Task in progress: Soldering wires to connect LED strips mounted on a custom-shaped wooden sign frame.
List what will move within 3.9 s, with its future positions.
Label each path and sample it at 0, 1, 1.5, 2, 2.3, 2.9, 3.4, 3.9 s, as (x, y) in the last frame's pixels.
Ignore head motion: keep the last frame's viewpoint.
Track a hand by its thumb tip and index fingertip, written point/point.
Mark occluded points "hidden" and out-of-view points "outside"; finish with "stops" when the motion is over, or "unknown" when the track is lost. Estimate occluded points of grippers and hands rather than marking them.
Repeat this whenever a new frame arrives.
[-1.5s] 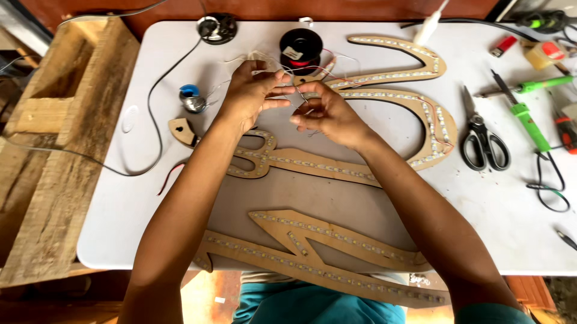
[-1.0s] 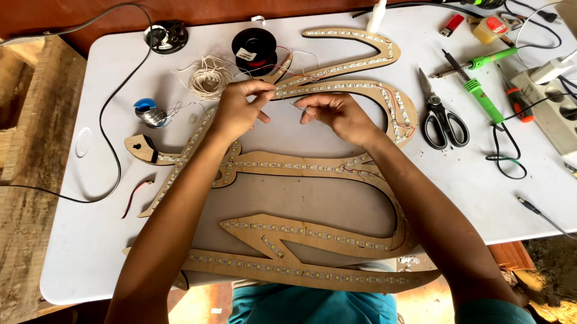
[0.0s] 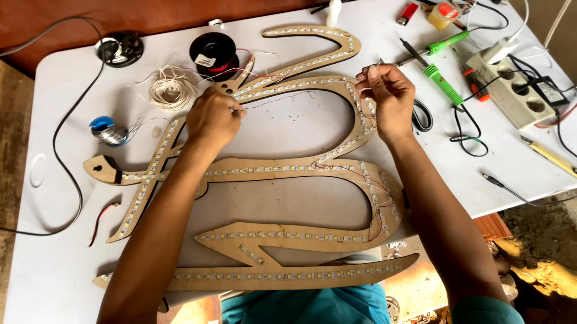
thin strand of solder wire: (293, 95) (321, 128) (311, 118) (317, 112) (318, 109) (319, 112) (311, 122) (350, 139)
left hand: (239, 113)/(242, 112) (307, 105)/(310, 103) (304, 109)/(307, 104) (310, 107)/(314, 100) (309, 109)/(314, 103) (312, 117)/(317, 121) (281, 119)/(281, 123) (344, 140)/(342, 113)
right hand: (370, 70)/(363, 75) (344, 96)/(342, 95) (318, 118)/(319, 109) (319, 119)/(320, 121) (324, 114)/(327, 119) (320, 115)/(319, 119) (340, 118)/(342, 119) (355, 134)/(355, 133)

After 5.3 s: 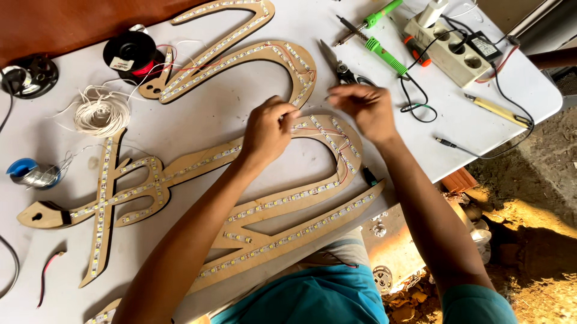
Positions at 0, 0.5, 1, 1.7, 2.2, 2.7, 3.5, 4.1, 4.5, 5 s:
green soldering iron with ribbed grip: (376, 48) (374, 46) (371, 42) (376, 61) (375, 96) (368, 102) stops
thin strand of solder wire: (305, 110) (303, 118) (303, 128) (293, 118) (296, 124) stops
left hand: (296, 114)/(297, 115) (297, 116)/(295, 120) (301, 128)/(298, 134) (287, 119)/(291, 119) (291, 128)/(289, 128) (292, 131)/(289, 133) stops
right hand: (330, 102)/(329, 94) (381, 39)/(372, 47) (389, 48)/(382, 45) (393, 63)/(389, 61) (390, 86)/(389, 94) (383, 94)/(382, 100) stops

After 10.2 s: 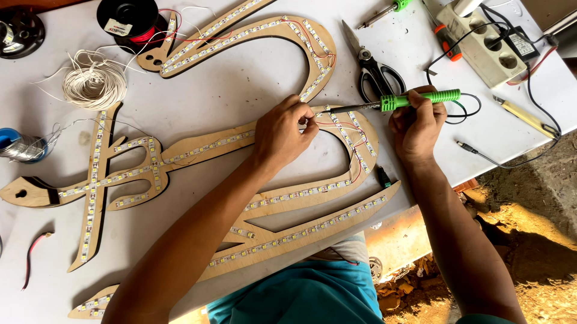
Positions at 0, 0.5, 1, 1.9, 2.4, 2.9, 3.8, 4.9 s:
green soldering iron with ribbed grip: (394, 102) (394, 103) (394, 103) (400, 102) (400, 103) (445, 12) (418, 30) (464, 26)
thin strand of solder wire: (316, 115) (317, 117) (318, 117) (316, 114) (309, 106) (220, 36) (52, 128) (52, 128)
left hand: (310, 122)/(308, 123) (312, 123)/(309, 125) (312, 122)/(309, 125) (311, 121)/(308, 122) (306, 111)/(304, 110) (222, 39)/(222, 44) outside (275, 124)/(269, 98)
right hand: (409, 94)/(406, 99) (410, 93)/(406, 99) (410, 93)/(406, 99) (417, 94)/(413, 100) (418, 94)/(415, 99) (467, 20)/(461, 35) (437, 33)/(433, 45) (483, 35)/(468, 41)

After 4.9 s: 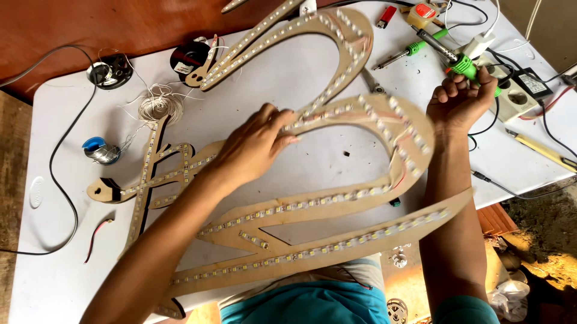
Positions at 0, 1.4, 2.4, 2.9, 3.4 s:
wooden sign frame with LED strips: (257, 148) outside (227, 135) (225, 145) (219, 141)
green soldering iron with ribbed grip: (463, 65) (465, 68) (460, 62) (450, 60) (444, 63)
left hand: (295, 138)/(291, 118) outside (195, 137)/(184, 155) (197, 165)/(195, 154) (196, 123)/(182, 139)
right hand: (480, 72)/(467, 77) (488, 74)/(474, 84) (482, 67)/(470, 67) (471, 72)/(465, 65) (465, 72)/(454, 69)

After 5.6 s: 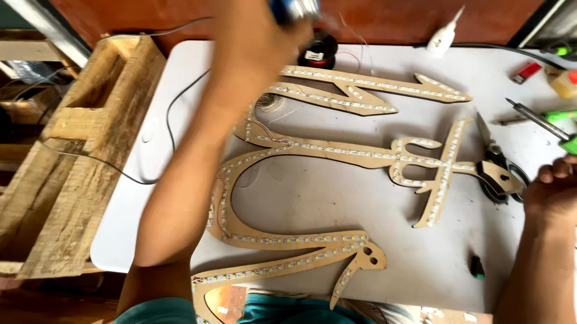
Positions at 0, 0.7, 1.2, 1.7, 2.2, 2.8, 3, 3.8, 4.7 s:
green soldering iron with ribbed grip: (563, 138) (564, 144) (566, 143) (572, 144) outside (570, 145) (567, 145) outside outside
blue spool of solder: hidden (322, 111) (308, 121) stops
thin strand of solder wire: hidden (349, 128) (331, 146) (326, 137) (354, 124) (334, 128) (334, 128) (342, 133) (340, 134)
right hand: outside/(576, 160) outside outside outside outside outside outside outside outside

